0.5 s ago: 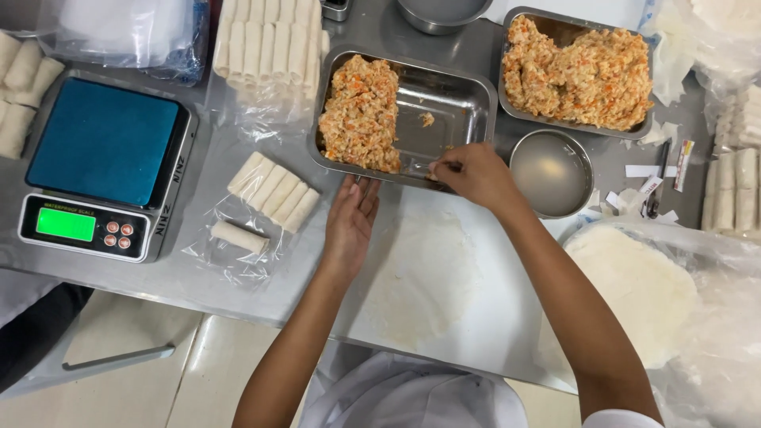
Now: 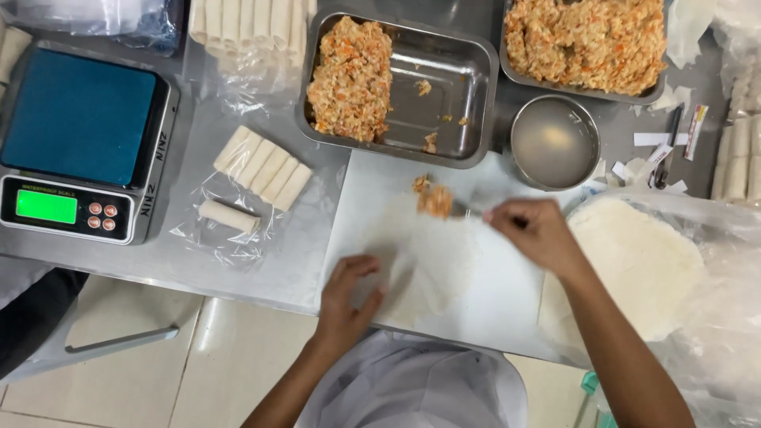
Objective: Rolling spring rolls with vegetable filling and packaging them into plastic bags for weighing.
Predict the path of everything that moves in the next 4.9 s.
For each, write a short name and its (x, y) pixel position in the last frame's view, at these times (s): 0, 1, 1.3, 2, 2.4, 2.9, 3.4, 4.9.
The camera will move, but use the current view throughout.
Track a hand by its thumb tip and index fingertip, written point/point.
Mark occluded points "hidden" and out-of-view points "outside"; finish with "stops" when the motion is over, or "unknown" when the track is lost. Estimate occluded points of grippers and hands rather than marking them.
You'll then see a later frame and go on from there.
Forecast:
metal fork: (461, 212) (458, 287) (472, 198) (467, 188) (473, 188) (483, 188) (466, 126) (434, 121)
thin spring roll wrapper: (416, 259) (416, 259) (416, 259) (416, 259) (416, 259) (416, 259) (416, 259) (428, 242)
scoop of vegetable filling: (436, 202) (415, 292) (418, 289) (418, 289) (418, 289) (418, 289) (418, 289) hidden
small clump of vegetable filling: (421, 184) (421, 184) (421, 184) (425, 178) (433, 179) (415, 175) (385, 133) (392, 135)
left hand: (383, 289)/(377, 261) (409, 314)/(403, 274) (399, 251)/(405, 221) (428, 197)/(424, 166) (427, 177)/(425, 177) (420, 174)/(413, 178) (409, 154)/(401, 138) (391, 234)/(402, 216)
right hand: (489, 220)/(486, 225) (476, 290)/(487, 299) (499, 205)/(505, 216) (493, 194)/(494, 203) (503, 197)/(507, 204) (515, 201)/(523, 206) (492, 157)/(481, 142) (410, 284)/(406, 268)

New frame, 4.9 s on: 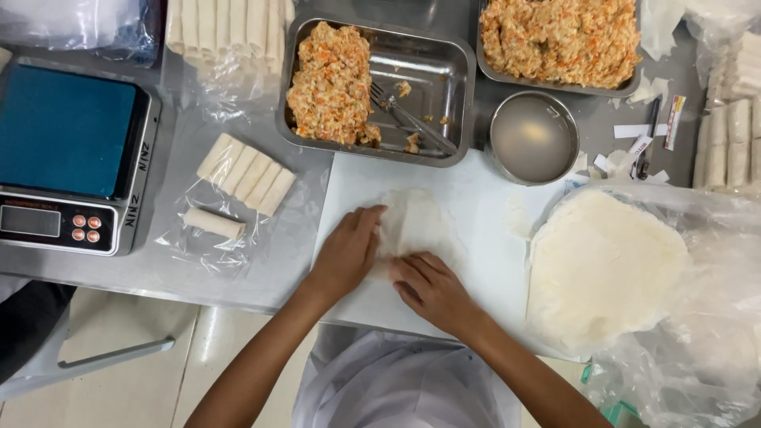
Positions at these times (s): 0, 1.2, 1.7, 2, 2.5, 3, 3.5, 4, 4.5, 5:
thin spring roll wrapper: (410, 238) (409, 250) (389, 247) (403, 235) (410, 235) (406, 237) (408, 243) (407, 243) (406, 239) (407, 232)
left hand: (374, 232)/(384, 213) (363, 286)/(383, 267) (343, 278)/(352, 273) (407, 271)/(414, 263) (416, 280)/(417, 262) (417, 281)/(416, 258) (420, 280)/(415, 256) (422, 283)/(409, 260) (395, 277)/(397, 271) (400, 263)/(405, 254)
right hand: (395, 281)/(389, 264) (458, 277)/(450, 265) (411, 276)/(402, 272) (412, 272)/(411, 267) (508, 174)/(530, 161) (417, 241)/(423, 193) (405, 246)/(391, 204) (395, 238)/(383, 182) (414, 278)/(410, 270) (412, 257)/(413, 258)

